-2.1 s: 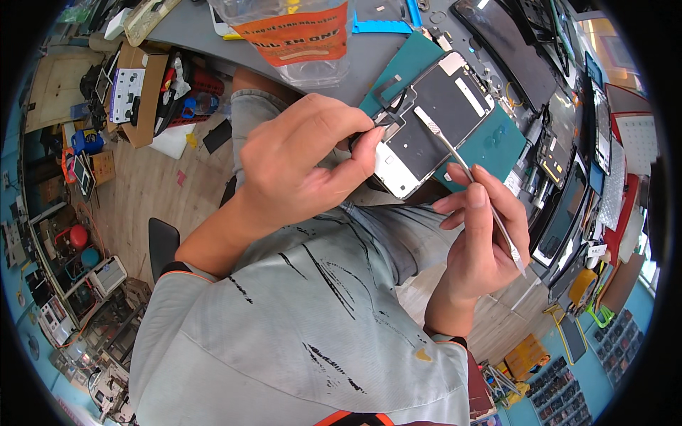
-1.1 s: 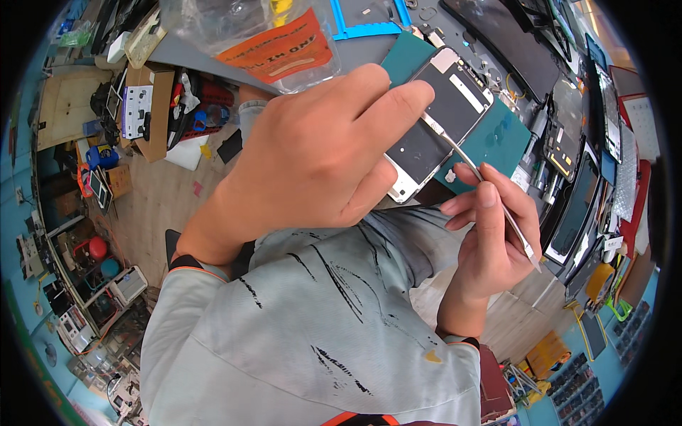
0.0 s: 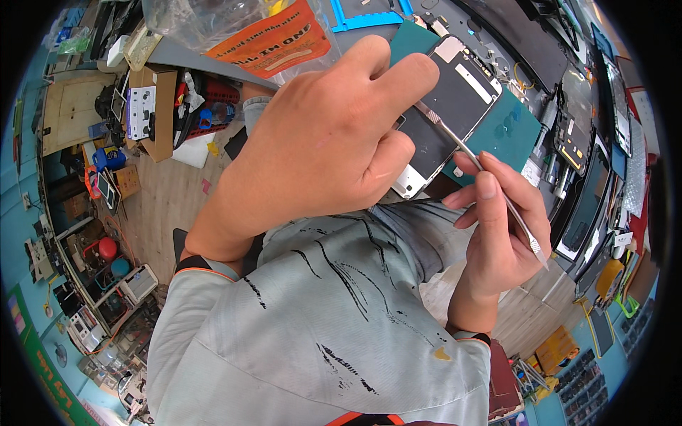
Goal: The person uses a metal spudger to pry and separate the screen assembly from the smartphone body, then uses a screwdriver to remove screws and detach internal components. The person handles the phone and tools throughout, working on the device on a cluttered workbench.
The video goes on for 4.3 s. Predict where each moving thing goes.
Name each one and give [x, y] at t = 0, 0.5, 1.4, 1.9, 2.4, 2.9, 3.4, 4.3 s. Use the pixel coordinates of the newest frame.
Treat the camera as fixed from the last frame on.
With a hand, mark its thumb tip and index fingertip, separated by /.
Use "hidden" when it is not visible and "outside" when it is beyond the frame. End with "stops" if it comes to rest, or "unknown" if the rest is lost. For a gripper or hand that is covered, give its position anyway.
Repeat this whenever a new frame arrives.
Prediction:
left hand: [368, 123]/[412, 83] [376, 140]/[404, 88] [369, 128]/[373, 119] stops
right hand: [479, 180]/[483, 155] [471, 180]/[473, 156] [487, 177]/[481, 151] [482, 180]/[478, 151] [478, 184]/[477, 154] [474, 188]/[472, 156] [478, 183]/[472, 157] [492, 164]/[482, 148]

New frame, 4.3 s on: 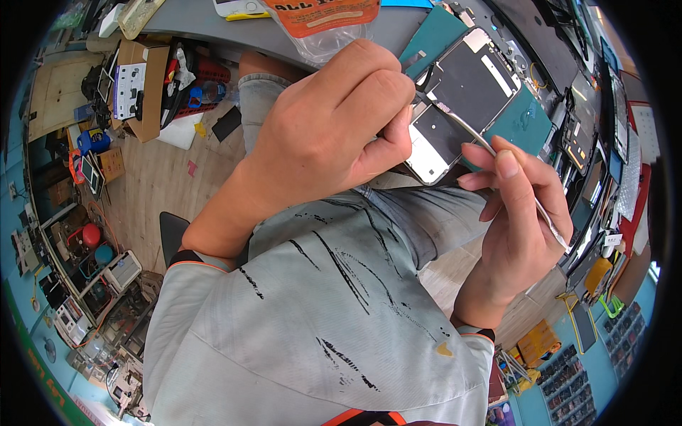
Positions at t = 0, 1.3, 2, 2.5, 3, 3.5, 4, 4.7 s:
metal spudger: [503, 160] hidden [489, 164] [486, 166] stops

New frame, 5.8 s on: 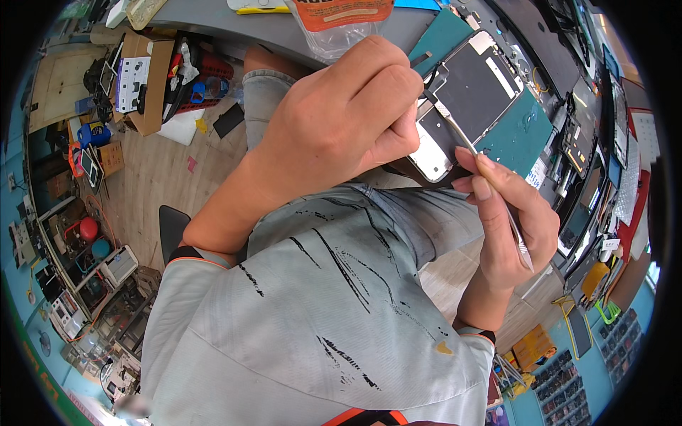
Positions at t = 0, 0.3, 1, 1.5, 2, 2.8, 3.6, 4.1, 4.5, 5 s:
metal spudger: [485, 167] [484, 167] [485, 169] [484, 167] [488, 166] [517, 106] [509, 110] [520, 100] [460, 133] [508, 181]
phone screen assembly with metal backplate: [464, 106] [464, 107] [463, 108] [463, 107] [463, 108] [463, 105] [459, 93] [460, 99] [457, 102] [457, 104]
left hand: [397, 100]/[407, 92] [397, 100]/[407, 92] [396, 99]/[406, 91] [396, 99]/[406, 91] [394, 96]/[405, 91] [400, 98]/[409, 88] [395, 87]/[413, 76] [397, 93]/[412, 85] [383, 91]/[400, 82] [384, 89]/[401, 75]
right hand: [471, 184]/[477, 161] [470, 184]/[475, 164] [471, 185]/[477, 165] [472, 184]/[477, 161] [479, 180]/[483, 155] [448, 93]/[478, 73] [457, 108]/[475, 96] [458, 113]/[473, 91] [424, 173]/[432, 163] [437, 210]/[456, 199]

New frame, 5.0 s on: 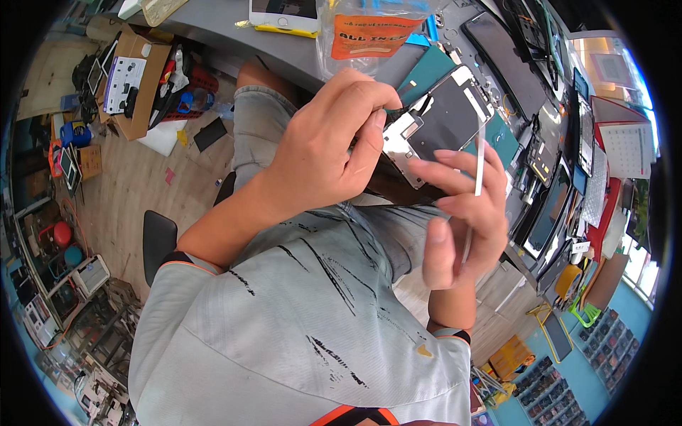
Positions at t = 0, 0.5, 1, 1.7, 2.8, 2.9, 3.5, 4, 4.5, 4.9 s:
metal spudger: [478, 186] [467, 183] [521, 147] stops
phone screen assembly with metal backplate: [437, 126] [437, 126] [439, 127] [438, 127] [451, 216] [433, 231] [429, 228] stops
left hand: [376, 112]/[393, 100] [380, 121]/[395, 99] [391, 114]/[393, 93] [380, 142]/[372, 91] [368, 242]/[420, 138] [383, 216]/[453, 162] [399, 264]/[444, 189] [384, 265]/[447, 194] [381, 266]/[445, 193] [393, 263]/[447, 194]
right hand: [420, 213]/[435, 204] [399, 206]/[428, 203] [490, 176]/[519, 152] [458, 196]/[519, 157] [487, 223]/[504, 195] [465, 237]/[485, 208] [437, 242]/[462, 235] [429, 236]/[452, 227] [424, 236]/[452, 228] [407, 244]/[452, 233]

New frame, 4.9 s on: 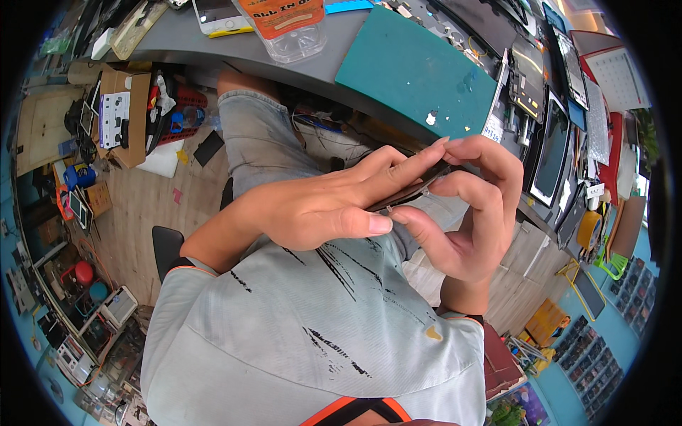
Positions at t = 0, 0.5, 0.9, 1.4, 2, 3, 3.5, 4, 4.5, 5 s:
phone screen assembly with metal backplate: [411, 190] [405, 196] [386, 206] [378, 211] [400, 183] [403, 180] [402, 181] [401, 180] [400, 180] [396, 188]
left hand: [380, 227]/[428, 147] [374, 224]/[424, 147] [376, 207]/[428, 167] [400, 184]/[418, 227] [348, 185]/[374, 134] [353, 167]/[353, 147] [360, 177]/[360, 151] [364, 173]/[364, 152] [364, 166]/[360, 147] [361, 159]/[357, 142]
right hand: [394, 205]/[436, 183] [398, 208]/[441, 197] [396, 234]/[440, 209] [414, 216]/[440, 201] [449, 177]/[461, 182] [453, 177]/[466, 178] [449, 185]/[463, 185] [447, 177]/[461, 184] [448, 181]/[463, 186] [442, 192]/[462, 194]

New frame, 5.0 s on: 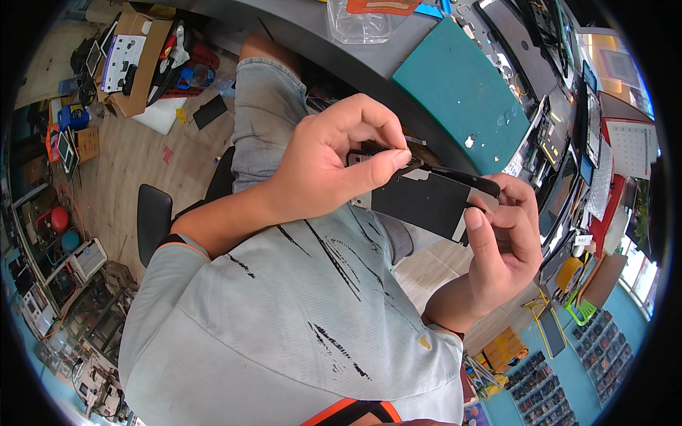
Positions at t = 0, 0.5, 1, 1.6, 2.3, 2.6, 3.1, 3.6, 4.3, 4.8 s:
phone screen assembly with metal backplate: [422, 199] [424, 207] [427, 218] [476, 176] [493, 175] [482, 180] [466, 182] [436, 206] [406, 208] [411, 209]
left hand: [393, 162]/[395, 144] [398, 152]/[398, 134] [424, 153]/[429, 137] [427, 199]/[451, 57] [455, 110]/[496, 70] [447, 96]/[495, 84] [440, 114]/[499, 80] [421, 187]/[505, 58] [412, 194]/[516, 83] [416, 219]/[506, 133]
right hand: [463, 213]/[480, 219] [470, 233]/[477, 223] [470, 262]/[477, 234] [503, 242]/[508, 202] [516, 227]/[520, 220] [533, 207]/[538, 199] [481, 258]/[508, 248] [421, 274]/[426, 263] [402, 255]/[395, 244] [408, 245]/[406, 232]

